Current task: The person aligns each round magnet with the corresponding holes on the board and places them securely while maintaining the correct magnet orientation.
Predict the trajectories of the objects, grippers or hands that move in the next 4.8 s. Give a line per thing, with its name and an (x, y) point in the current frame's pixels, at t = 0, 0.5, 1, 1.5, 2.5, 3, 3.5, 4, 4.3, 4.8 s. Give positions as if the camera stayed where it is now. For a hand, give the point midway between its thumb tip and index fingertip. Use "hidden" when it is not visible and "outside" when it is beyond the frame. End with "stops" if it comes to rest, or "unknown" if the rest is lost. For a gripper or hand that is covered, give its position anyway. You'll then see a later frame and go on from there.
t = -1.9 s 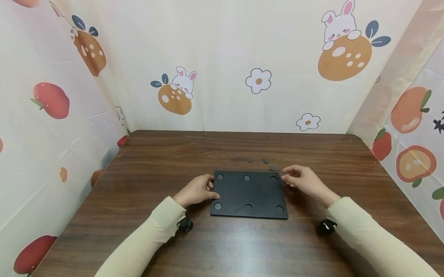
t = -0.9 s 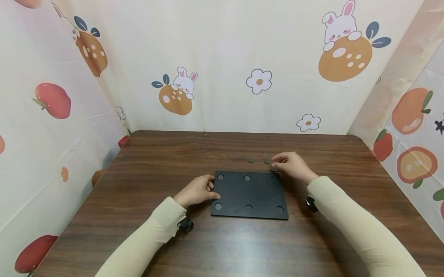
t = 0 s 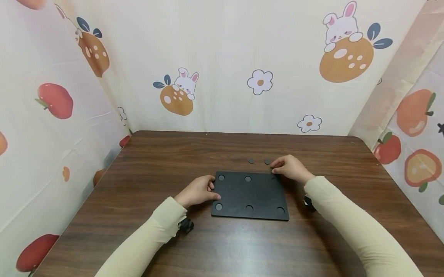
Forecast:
round dark gray magnet: (273, 170) (274, 170) (274, 170) (273, 170) (264, 175) (255, 186) (249, 197) (248, 206) (248, 208) (248, 209)
right hand: (273, 170) (274, 170) (276, 171) (275, 170) (266, 177) (257, 189) (251, 200) (249, 209) (249, 212) (249, 213)

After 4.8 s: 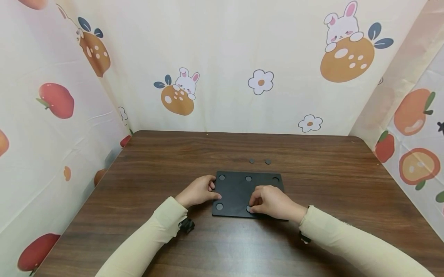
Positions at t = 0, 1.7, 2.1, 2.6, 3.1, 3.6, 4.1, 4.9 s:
right hand: (250, 212) (250, 211) (250, 211) (250, 206) (252, 189) (259, 170) (266, 161) (269, 158)

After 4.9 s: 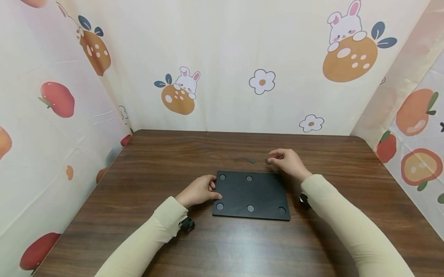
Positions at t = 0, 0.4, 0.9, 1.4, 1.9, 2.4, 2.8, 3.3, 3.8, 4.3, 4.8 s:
round dark gray magnet: (268, 162) (269, 161) (268, 161) (268, 161) (268, 161) (268, 162) (268, 162) (270, 164) (271, 165) (271, 167) (274, 172)
right hand: (270, 158) (270, 158) (272, 160) (271, 162) (271, 162) (271, 162) (271, 163) (273, 164) (274, 166) (273, 169) (276, 174)

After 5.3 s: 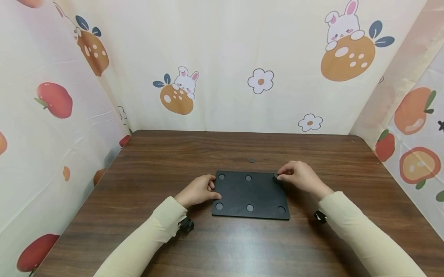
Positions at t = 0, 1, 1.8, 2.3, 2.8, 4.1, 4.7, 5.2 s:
right hand: (280, 178) (278, 180) (278, 180) (277, 175) (273, 167) (257, 154) (254, 153) (253, 155)

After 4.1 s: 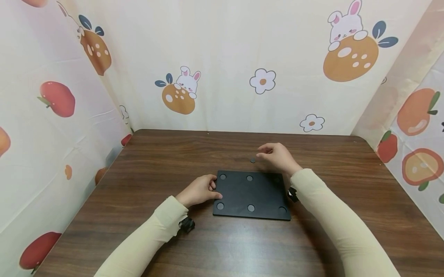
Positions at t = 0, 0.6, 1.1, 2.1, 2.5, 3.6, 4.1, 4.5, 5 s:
round dark gray magnet: (253, 161) (253, 161) (253, 161) (253, 160) (253, 160) (254, 161) (258, 160) (261, 161) (266, 165)
right hand: (258, 154) (255, 153) (254, 156) (254, 161) (254, 161) (255, 161) (259, 159) (263, 161) (268, 167)

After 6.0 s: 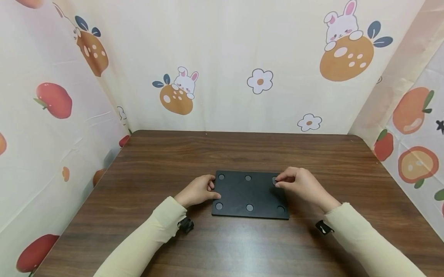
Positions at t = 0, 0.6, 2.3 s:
round dark gray magnet: (275, 183) (279, 197) (281, 209)
right hand: (277, 186) (281, 201) (283, 212)

